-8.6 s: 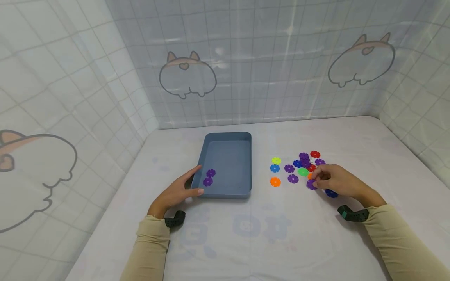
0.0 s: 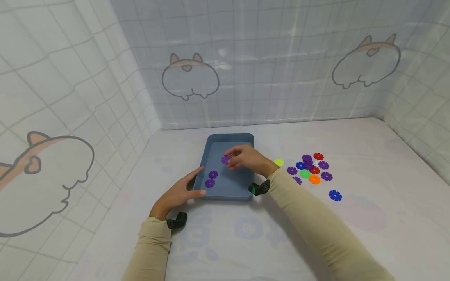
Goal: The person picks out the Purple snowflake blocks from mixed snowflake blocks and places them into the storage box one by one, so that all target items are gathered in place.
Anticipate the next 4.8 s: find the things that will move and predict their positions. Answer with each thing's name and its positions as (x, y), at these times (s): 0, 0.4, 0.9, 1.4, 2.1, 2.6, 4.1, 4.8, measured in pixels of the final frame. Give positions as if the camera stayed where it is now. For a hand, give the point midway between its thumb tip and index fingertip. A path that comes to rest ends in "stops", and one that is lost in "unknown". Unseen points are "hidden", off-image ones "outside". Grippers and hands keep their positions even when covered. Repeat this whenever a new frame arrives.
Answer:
purple snowflake block: (226, 159) (225, 161) (223, 163) (222, 165) (221, 166) (219, 166) stops
right hand: (219, 160) (218, 162) (216, 163) (215, 165) (214, 165) stops

